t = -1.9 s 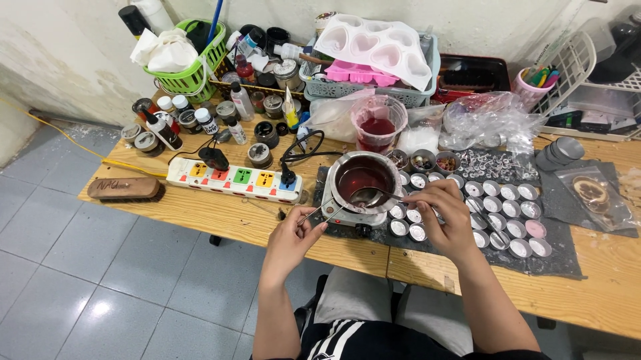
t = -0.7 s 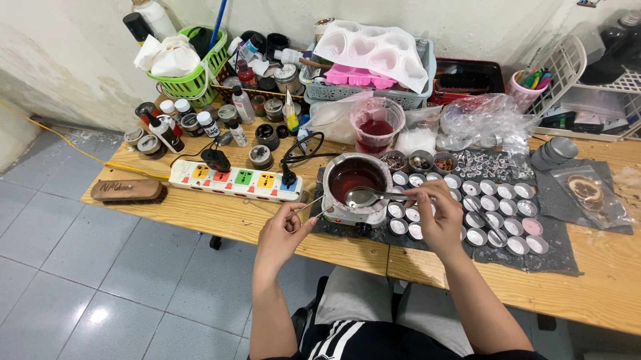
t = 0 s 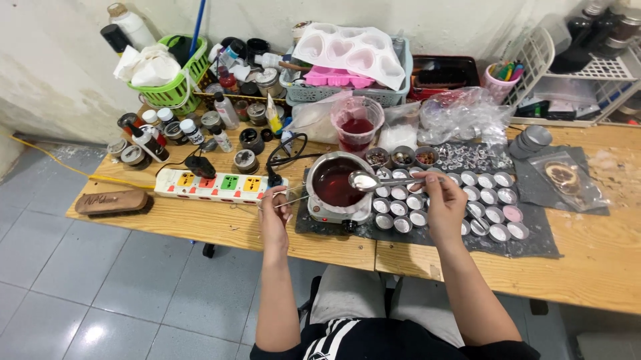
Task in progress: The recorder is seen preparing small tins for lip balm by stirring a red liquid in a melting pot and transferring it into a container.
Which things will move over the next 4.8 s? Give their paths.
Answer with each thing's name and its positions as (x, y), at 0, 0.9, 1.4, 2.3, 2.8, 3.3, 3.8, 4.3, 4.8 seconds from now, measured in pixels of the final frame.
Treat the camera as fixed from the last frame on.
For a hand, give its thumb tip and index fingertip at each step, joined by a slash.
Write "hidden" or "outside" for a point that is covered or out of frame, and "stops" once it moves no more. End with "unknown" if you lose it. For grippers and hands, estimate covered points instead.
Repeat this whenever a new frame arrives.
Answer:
metal spoon: (386, 182) (547, 170) (525, 158) (367, 181) stops
metal tweezers: (477, 218) (477, 218) (477, 218) (477, 218) (477, 218) (496, 197) (567, 211) (562, 211) (569, 200)
small round tin of pink wax: (512, 214) (512, 214) (512, 214) (512, 214) (512, 214) (512, 214) (512, 214) (512, 214) (518, 184)
right hand: (431, 176)/(417, 176) (582, 182)/(570, 177) (526, 166)/(523, 162) (376, 186)/(371, 178) (460, 197)/(472, 189) (487, 201)/(489, 196) (552, 207)/(558, 205) (550, 206)/(562, 202) (562, 198)/(570, 192)

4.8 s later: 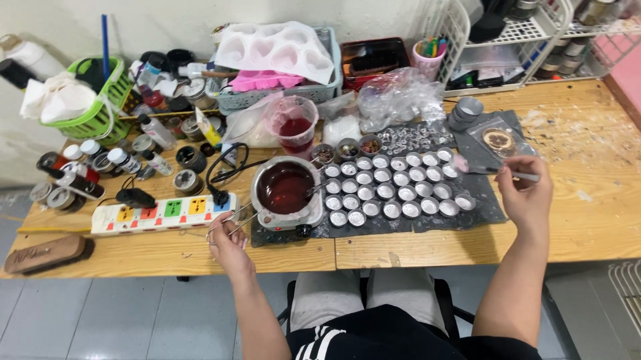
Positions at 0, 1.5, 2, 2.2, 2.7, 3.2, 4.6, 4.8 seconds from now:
metal tweezers: (504, 173) (365, 207) (363, 191) (359, 179) (343, 171) (336, 188) (333, 188) (327, 173)
small round tin of pink wax: (460, 163) (274, 203) stops
right hand: (500, 170)/(506, 163) (367, 209)/(367, 204) (361, 189)/(363, 191) (359, 178)/(359, 179) (353, 178)/(342, 168) (358, 198)/(339, 185) (350, 186)/(337, 181) (344, 177)/(330, 168)

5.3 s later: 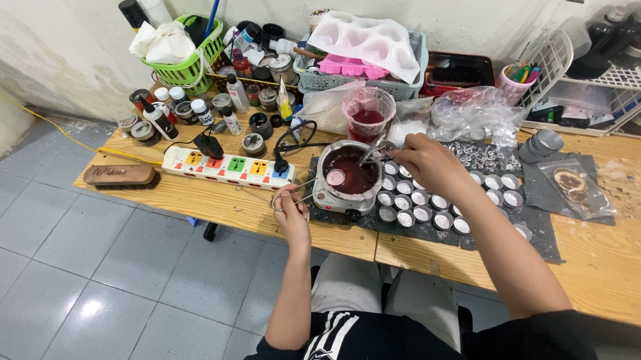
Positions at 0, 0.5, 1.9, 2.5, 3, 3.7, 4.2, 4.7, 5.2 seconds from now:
metal tweezers: (385, 157) (385, 170) (393, 188) (390, 189) (388, 196) (379, 184) (379, 175) (371, 161) (381, 169)
left hand: (285, 192)/(295, 187) (291, 193)/(300, 188) (308, 209)/(332, 212) (312, 211)/(337, 213) (316, 215)/(339, 213) (319, 215)/(345, 213) (309, 213)/(323, 218) (312, 214)/(324, 221) (319, 215)/(332, 222)
right hand: (401, 163)/(391, 153) (396, 169)/(393, 165) (412, 203)/(404, 188) (406, 201)/(401, 191) (400, 211)/(395, 197) (391, 197)/(386, 183) (381, 164)/(384, 162) (373, 160)/(376, 156) (385, 166)/(389, 163)

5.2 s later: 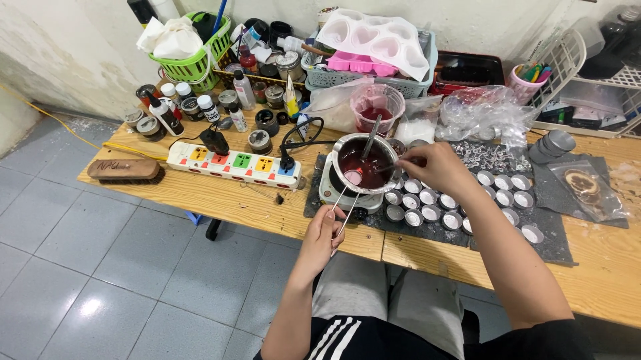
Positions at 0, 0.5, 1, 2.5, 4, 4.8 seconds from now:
metal tweezers: (395, 165) (398, 163) (400, 161) (411, 182) (404, 214) (405, 218)
left hand: (332, 211)/(345, 219) (335, 210)/(348, 218) (326, 209)/(339, 217) (304, 187)/(316, 196) (315, 198)/(327, 206) (319, 200)/(330, 208)
right hand: (400, 162)/(403, 160) (406, 161)/(407, 158) (423, 157)/(421, 155) (431, 183)/(423, 176) (404, 220)/(404, 213) (401, 224)/(401, 215)

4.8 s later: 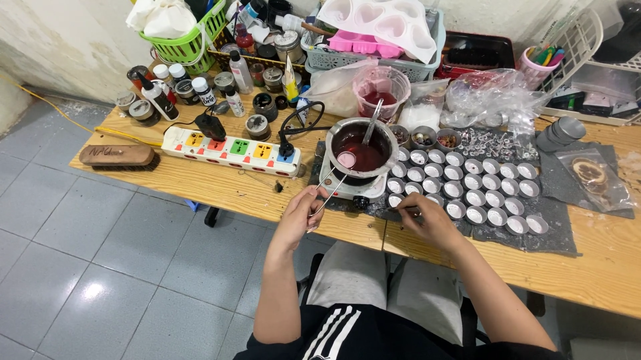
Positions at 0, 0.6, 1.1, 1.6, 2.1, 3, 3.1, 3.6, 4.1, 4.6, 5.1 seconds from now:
metal spoon: (373, 122) (373, 122) (373, 122) (373, 122) (373, 122) (373, 122) (373, 122) (371, 127) (397, 140) (396, 131) (386, 146)
metal tweezers: (404, 209) (404, 213) (412, 199) (415, 149) (564, 169) (553, 198) stops
left hand: (315, 191)/(327, 198) (324, 196)/(339, 199) (332, 198)/(350, 200) (355, 201)/(376, 208) (372, 197)/(390, 209) (353, 196)/(378, 207) (351, 195)/(375, 209) (351, 197)/(374, 210) stops
right hand: (400, 215)/(400, 205) (400, 220)/(398, 210) (416, 205)/(418, 197) (423, 154)/(424, 143) (559, 182)/(565, 182) (420, 131)/(426, 114) (384, 119)/(394, 97) (371, 121)/(370, 123) (398, 139)/(398, 138) (418, 133)/(410, 131) (393, 158)/(388, 149)

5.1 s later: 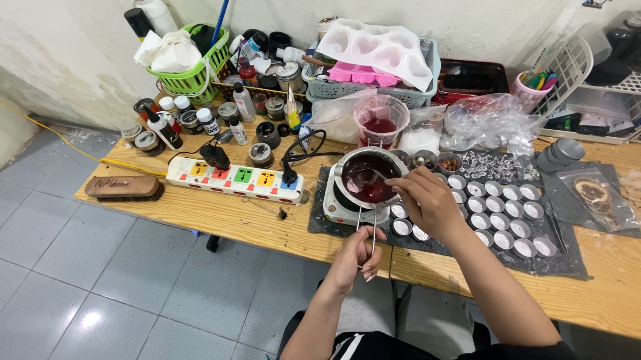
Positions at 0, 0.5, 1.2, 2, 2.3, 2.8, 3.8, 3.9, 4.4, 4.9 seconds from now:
metal spoon: (389, 183) (387, 180) (397, 173) (401, 179) (399, 181) (397, 173) (396, 175) (399, 178) (403, 182) (395, 180)
left hand: (360, 227)/(383, 240) (360, 227)/(383, 240) (362, 226)/(384, 239) (367, 225)/(387, 234) (375, 225)/(393, 234) (380, 224)/(397, 232) (378, 223)/(394, 232) (378, 224)/(393, 233) (377, 224)/(395, 232) (381, 221)/(392, 235)
right hand: (395, 189)/(390, 180) (393, 187)/(388, 177) (410, 186)/(404, 175) (412, 173)/(405, 171) (406, 178)/(403, 168) (411, 179)/(403, 171) (410, 182)/(406, 178) (415, 175)/(408, 176) (410, 178)/(410, 167) (558, 215)/(565, 216)

